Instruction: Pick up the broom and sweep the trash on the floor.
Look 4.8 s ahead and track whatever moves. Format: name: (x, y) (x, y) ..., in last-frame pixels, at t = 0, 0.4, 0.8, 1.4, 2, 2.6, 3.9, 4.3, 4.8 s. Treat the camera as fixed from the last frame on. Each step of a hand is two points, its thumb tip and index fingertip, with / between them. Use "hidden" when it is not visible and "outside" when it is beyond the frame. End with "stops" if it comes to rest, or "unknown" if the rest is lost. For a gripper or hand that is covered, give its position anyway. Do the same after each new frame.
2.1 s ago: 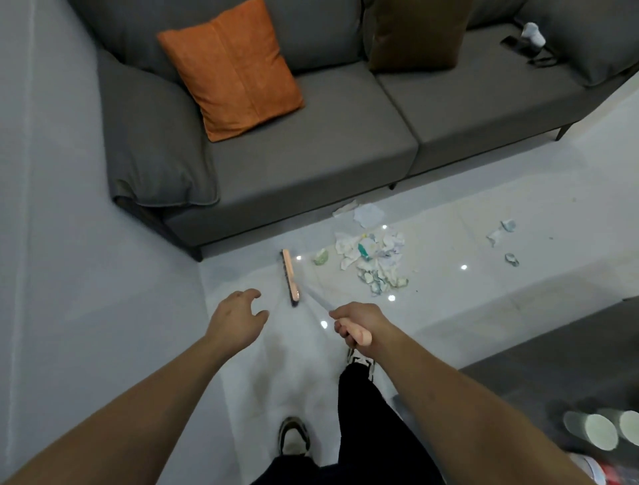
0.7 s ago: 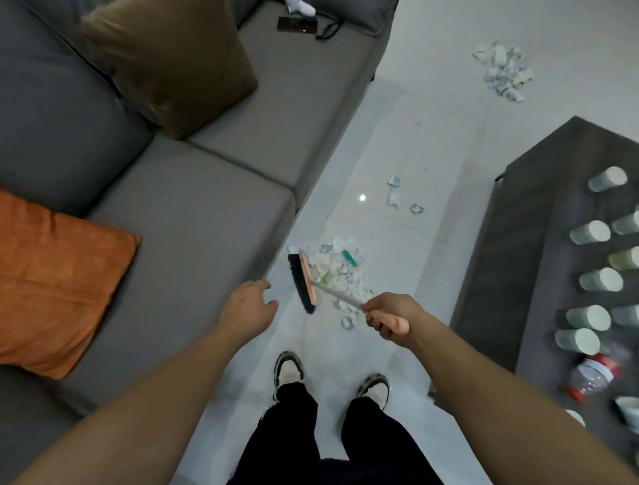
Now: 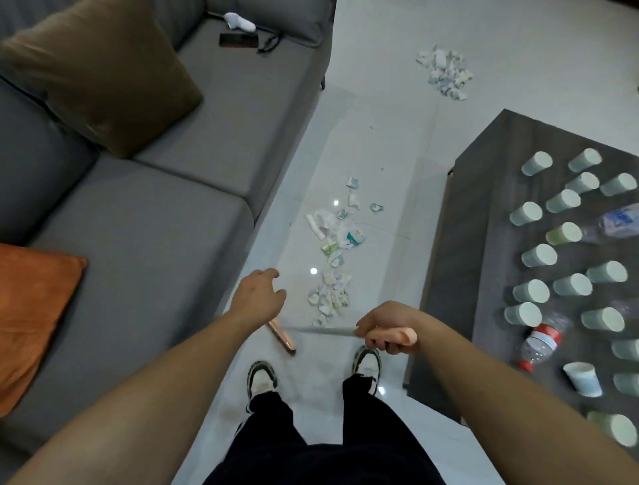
peach broom with white pole: (329, 331) (418, 292) (439, 232) (354, 185) (366, 129) (412, 78) (438, 67) (414, 31) (434, 58)
pile of paper scraps: (333, 260) (370, 242) (385, 185) (360, 173) (360, 173) (388, 153) (425, 114) stops
left hand: (282, 288)/(274, 271) (356, 273)/(343, 256) (363, 244)/(354, 227) (311, 186)/(307, 174) (324, 135)/(321, 127) (360, 72)/(354, 66) (406, 23)/(414, 29) (398, 17)/(407, 24) (407, 11)/(417, 19)
right hand: (360, 334)/(362, 337) (441, 303)/(446, 300) (452, 254)/(457, 251) (375, 194)/(378, 199) (385, 134)/(387, 141) (427, 86)/(427, 87) (413, 68)/(420, 60) (402, 34)/(403, 34) (412, 57)/(415, 54)

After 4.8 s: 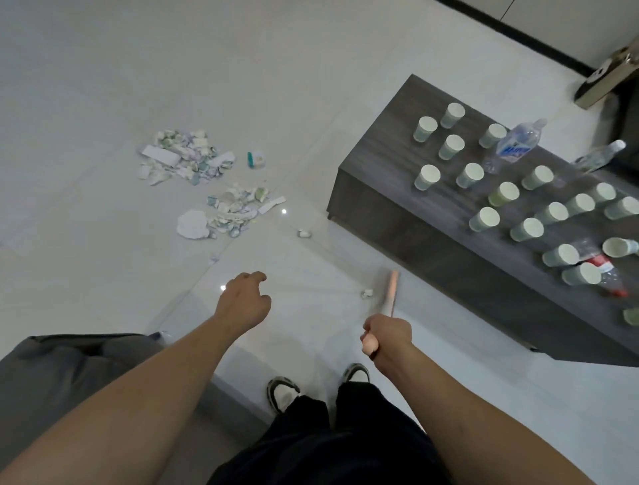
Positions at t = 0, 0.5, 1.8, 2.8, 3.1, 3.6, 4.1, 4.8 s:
peach broom with white pole: (385, 305) (343, 241) (185, 149) (214, 94) (198, 91) (191, 74) (221, 58) outside
pile of paper scraps: (236, 209) (236, 209) (236, 209) (189, 71) (164, 52) (111, 40) (202, 166) (202, 166)
left hand: (260, 296)/(262, 275) (275, 270)/(274, 252) (164, 185)/(156, 181) (192, 158)/(174, 156) (168, 154)/(153, 153) (133, 120)/(132, 115) (154, 94)/(157, 91) (218, 12)/(218, 11)
right hand: (369, 333)/(368, 329) (359, 265)/(360, 266) (207, 150)/(212, 154) (240, 104)/(239, 99) (223, 95)/(220, 82) (212, 86)/(218, 86) (233, 74)/(233, 65) (269, 1)/(270, 1)

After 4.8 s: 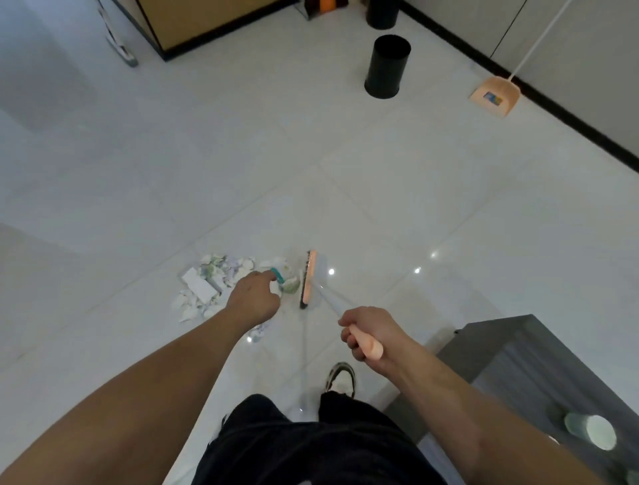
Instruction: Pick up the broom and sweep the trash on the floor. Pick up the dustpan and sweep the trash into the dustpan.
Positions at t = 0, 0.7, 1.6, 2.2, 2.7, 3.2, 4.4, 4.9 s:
peach broom with white pole: (330, 303) (443, 111) (542, 5) outside outside outside outside outside
peach long-handled dustpan: (497, 95) (497, 95) (497, 95) (497, 95) (497, 95) outside outside outside
left hand: (271, 295)/(274, 275) (392, 112)/(395, 104) outside outside outside outside outside outside
right hand: (342, 326)/(344, 324) (448, 123)/(447, 129) (544, 11)/(547, 8) outside outside outside outside outside

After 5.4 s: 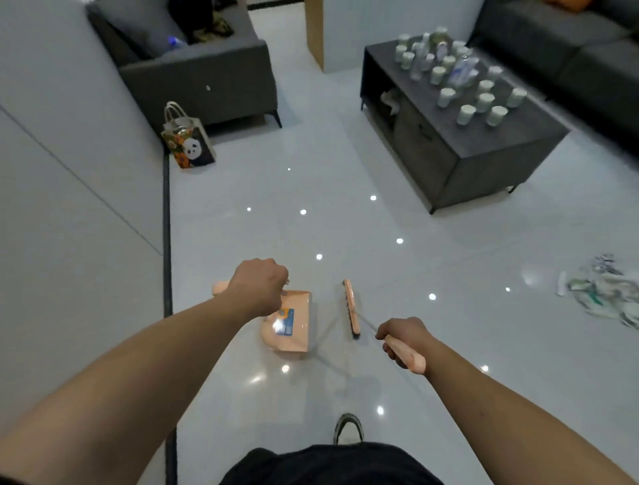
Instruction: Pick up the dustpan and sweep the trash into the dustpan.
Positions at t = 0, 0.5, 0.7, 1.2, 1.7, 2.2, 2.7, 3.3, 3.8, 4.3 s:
peach broom with white pole: (371, 325) (527, 285) (574, 272) outside outside outside outside outside outside outside
peach long-handled dustpan: (287, 321) (417, 274) (457, 270) (507, 266) (524, 269) (534, 270) (562, 276) (580, 286) stops
pile of paper scraps: (605, 292) (605, 292) (605, 292) (605, 292) (605, 292) (605, 292) (605, 292) outside outside outside
left hand: (272, 288)/(281, 280) (453, 192)/(458, 191) (504, 174)/(508, 174) (606, 157)/(610, 156) outside outside outside outside outside outside
right hand: (380, 340)/(382, 341) (531, 301)/(533, 301) (570, 284)/(574, 284) outside outside outside outside outside outside outside

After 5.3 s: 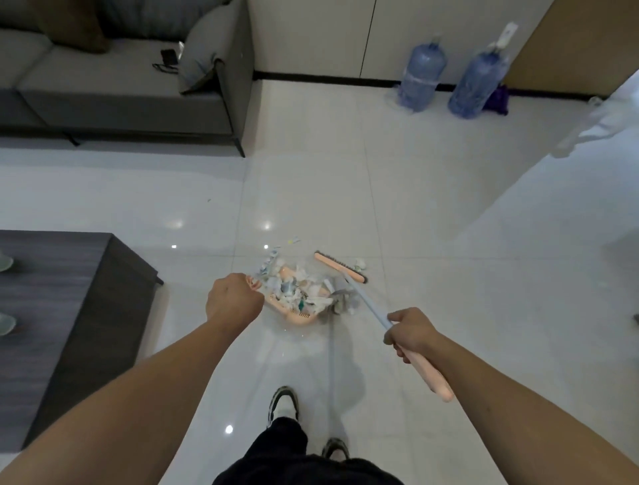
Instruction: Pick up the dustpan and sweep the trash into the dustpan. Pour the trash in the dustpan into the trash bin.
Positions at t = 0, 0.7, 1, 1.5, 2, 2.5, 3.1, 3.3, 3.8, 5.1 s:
peach broom with white pole: (374, 310) (414, 400) outside outside hidden hidden hidden hidden hidden hidden
peach long-handled dustpan: (296, 298) (343, 371) (332, 427) outside outside hidden hidden hidden hidden hidden
pile of paper scraps: (301, 290) (328, 295) (356, 317) (427, 434) outside outside outside outside outside outside
left hand: (251, 298)/(252, 297) (276, 338)/(275, 335) (269, 384)/(271, 383) outside outside unknown
right hand: (391, 343)/(389, 319) (425, 452)/(426, 429) outside outside unknown

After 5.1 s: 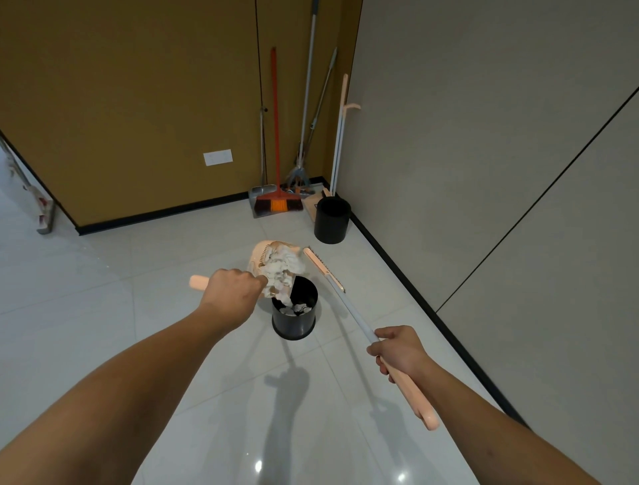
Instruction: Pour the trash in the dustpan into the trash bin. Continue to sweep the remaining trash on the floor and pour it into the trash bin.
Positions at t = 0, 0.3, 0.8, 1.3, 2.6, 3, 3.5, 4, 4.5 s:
peach broom with white pole: (359, 321) (361, 320) (354, 316) (343, 313) (316, 276) (318, 235) (302, 224) (265, 223) (250, 227)
peach long-handled dustpan: (274, 266) (272, 266) (279, 268) (276, 272) (237, 231) (231, 217) (248, 224) (238, 223) (210, 234)
pile of paper scraps: (281, 272) (285, 286) (293, 306) stops
left hand: (243, 285)/(255, 280) (240, 285)/(253, 279) (244, 298)/(249, 296) (230, 297)/(236, 300) (190, 255)/(202, 252) (200, 222)/(204, 221) (210, 219)/(214, 220) (204, 219)/(208, 218) (166, 244)/(171, 243)
right hand: (370, 354)/(375, 335) (371, 353)/(375, 335) (364, 349)/(370, 331) (355, 346)/(360, 330) (319, 297)/(328, 286) (321, 249)/(320, 249) (304, 234)/(304, 233) (273, 227)/(274, 229) (257, 235)/(256, 236)

